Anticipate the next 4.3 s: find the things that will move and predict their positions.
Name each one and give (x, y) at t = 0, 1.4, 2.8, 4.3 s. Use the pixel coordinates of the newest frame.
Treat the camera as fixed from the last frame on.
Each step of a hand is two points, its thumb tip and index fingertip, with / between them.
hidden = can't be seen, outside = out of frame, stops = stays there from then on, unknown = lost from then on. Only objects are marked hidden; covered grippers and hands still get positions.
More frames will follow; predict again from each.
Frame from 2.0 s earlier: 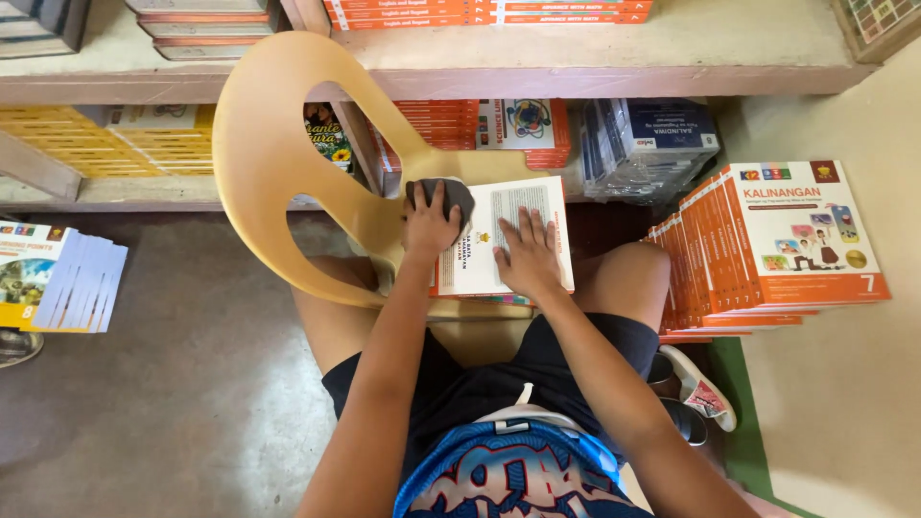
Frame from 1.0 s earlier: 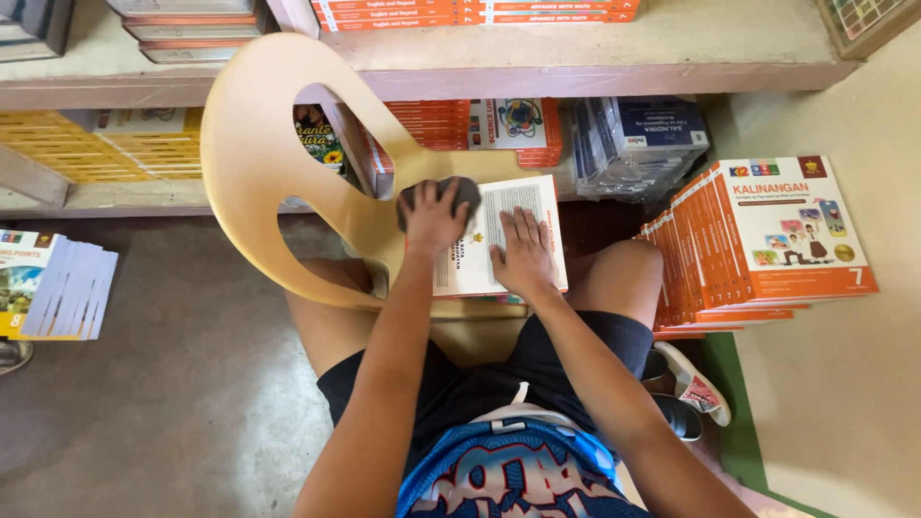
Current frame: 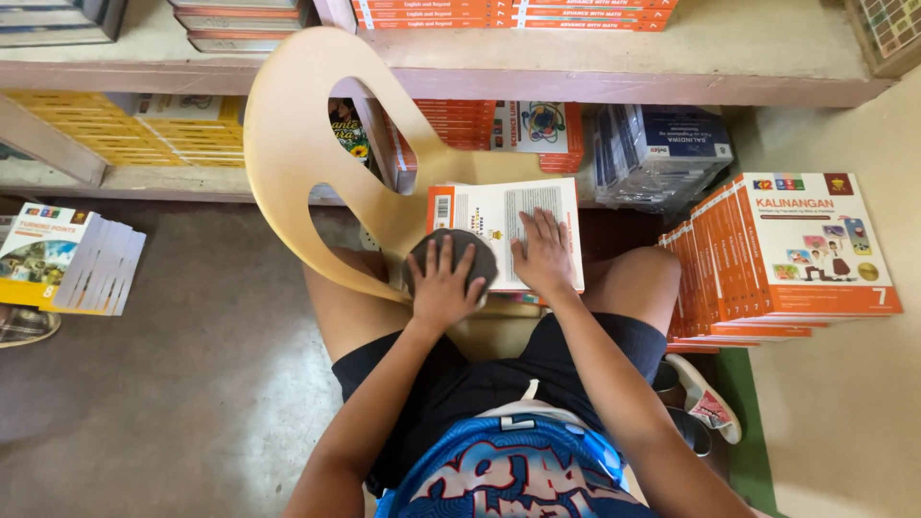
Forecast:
round dark gray wiping pad: (452, 266) (451, 236) (465, 200) (447, 241)
left hand: (482, 281)/(473, 246) (475, 239)/(451, 213) (498, 195)/(485, 182) (473, 250)/(463, 220)

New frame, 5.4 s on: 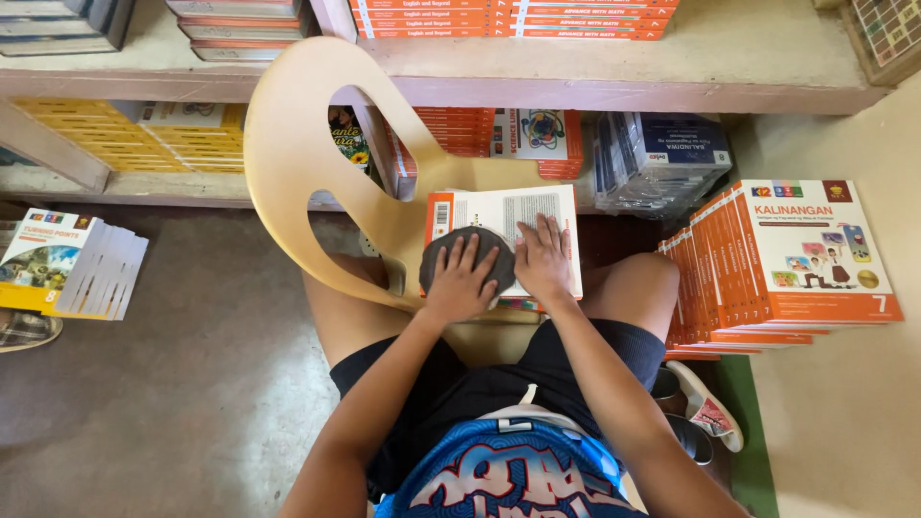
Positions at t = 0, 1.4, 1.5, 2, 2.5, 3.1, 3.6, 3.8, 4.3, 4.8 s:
round dark gray wiping pad: (466, 263) (453, 235) (451, 224) (485, 210) (473, 211) (450, 211) (446, 254) (451, 273) (501, 268) (462, 271)
left hand: (495, 286)/(497, 251) (481, 238)/(470, 212) (480, 227)/(469, 203) (520, 213)/(511, 185) (503, 214)/(498, 187) (463, 225)/(452, 198) (464, 274)/(454, 241) (477, 302)/(475, 261) (530, 310)/(533, 264) (492, 280)/(488, 248)

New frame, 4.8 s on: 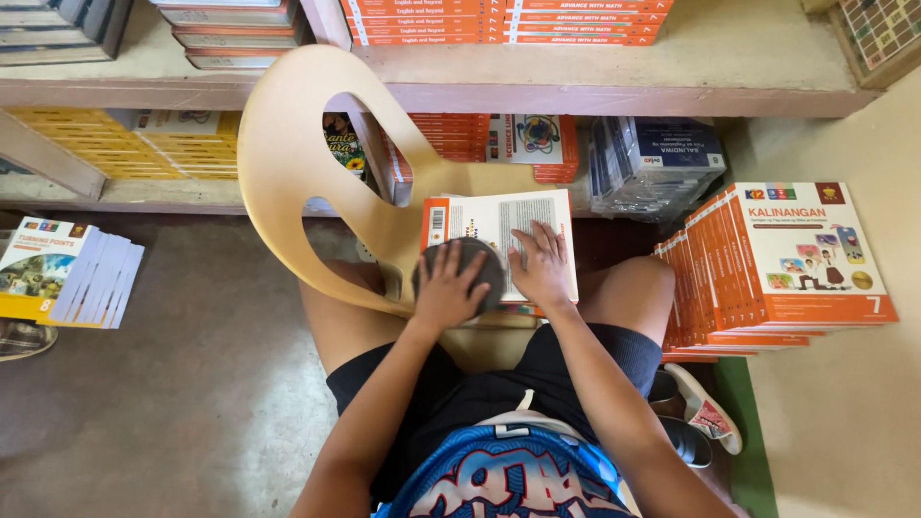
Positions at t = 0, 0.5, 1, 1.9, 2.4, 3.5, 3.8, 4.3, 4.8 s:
round dark gray wiping pad: (459, 276) (449, 243) (450, 218) (450, 251) (490, 256) (505, 288) (513, 284) (535, 225) (537, 226)
left hand: (489, 285)/(485, 253) (475, 245)/(461, 216) (474, 219)/(458, 192) (465, 273)/(460, 238) (511, 282)/(510, 249) (467, 241)/(462, 225) (467, 241)/(461, 225) (471, 246)/(461, 226) (472, 252)/(461, 226)
right hand: (510, 251)/(512, 233) (501, 261)/(506, 234) (503, 259)/(506, 232) (503, 259)/(507, 234) (508, 255)/(508, 234) (483, 308)/(508, 286) (506, 278)/(513, 251) (524, 220)/(544, 194) (518, 229)/(542, 197)

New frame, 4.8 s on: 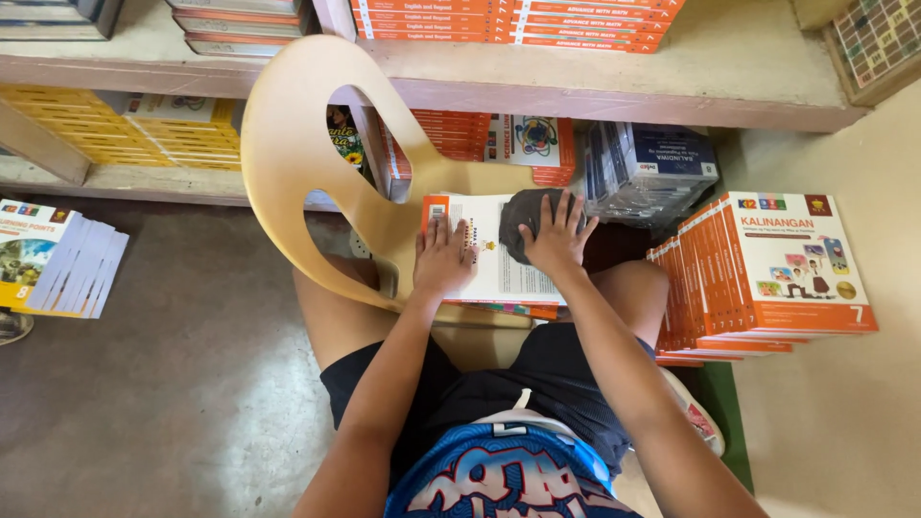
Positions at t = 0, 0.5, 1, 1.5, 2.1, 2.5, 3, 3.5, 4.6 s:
round dark gray wiping pad: (540, 226) (525, 268) (486, 272) (541, 277) (541, 215) (543, 225) (532, 269) (491, 276) (536, 275)
left hand: (475, 250)/(464, 223) (473, 243)/(463, 224) (462, 234)/(464, 227) (465, 238)/(464, 229) (472, 243)/(465, 228) (471, 244)/(464, 228) (471, 244)/(464, 229) (461, 236)/(462, 225) (463, 238)/(462, 229)
right hand: (520, 228)/(545, 197) (500, 283)/(501, 249) (454, 307)/(458, 272) (518, 299)/(518, 264) (516, 226)/(528, 195) (518, 236)/(528, 206) (497, 292)/(505, 253) (463, 310)/(461, 273) (503, 302)/(507, 262)

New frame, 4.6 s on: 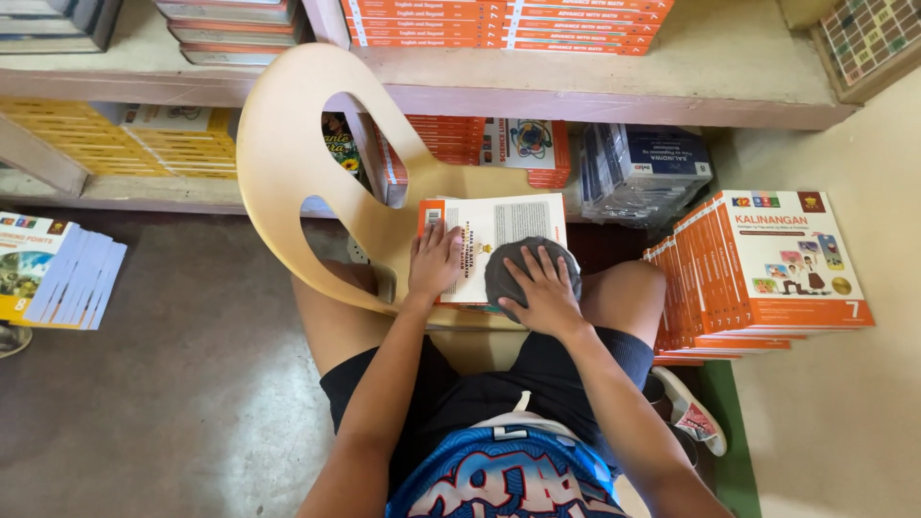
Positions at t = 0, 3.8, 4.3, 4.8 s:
round dark gray wiping pad: (532, 275) (457, 251) (456, 251) (452, 258)
left hand: (460, 239)/(459, 230) (468, 257)/(454, 229) (468, 258)/(453, 230) (479, 266)/(454, 230)

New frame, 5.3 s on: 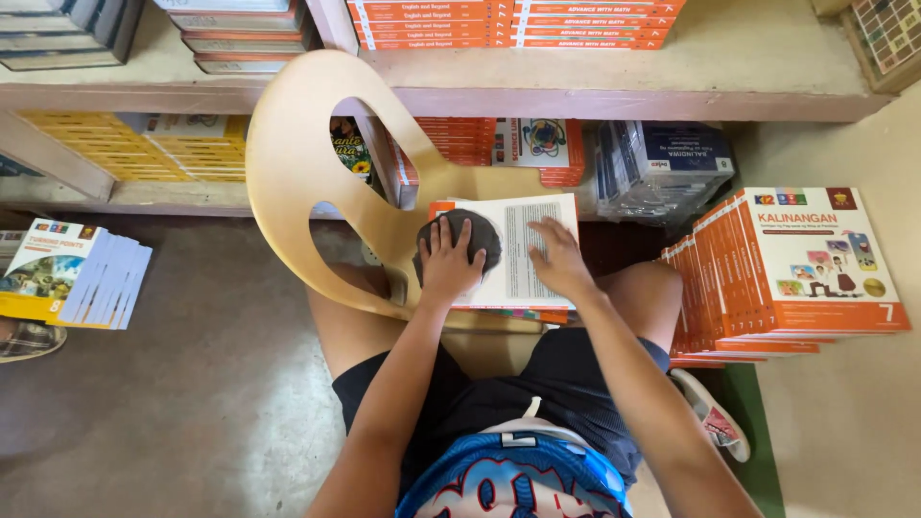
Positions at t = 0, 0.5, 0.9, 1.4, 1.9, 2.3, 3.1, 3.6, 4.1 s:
round dark gray wiping pad: (459, 246) (458, 220) (456, 250) (488, 278) (506, 279) (457, 270) (449, 223) (465, 251) (506, 280)
left hand: (485, 252)/(467, 222) (480, 224)/(463, 197) (478, 261)/(463, 230) (518, 293)/(508, 257) (542, 308)/(532, 265) (487, 280)/(473, 246) (476, 224)/(452, 199) (496, 260)/(481, 228) (541, 298)/(533, 266)
right hand: (529, 250)/(527, 224) (521, 259)/(528, 230) (521, 258)/(527, 230) (536, 243)/(529, 227) (520, 253)/(518, 238) (515, 266)/(519, 237) (515, 265)/(518, 236) (517, 263)/(517, 236) (528, 250)/(521, 239)

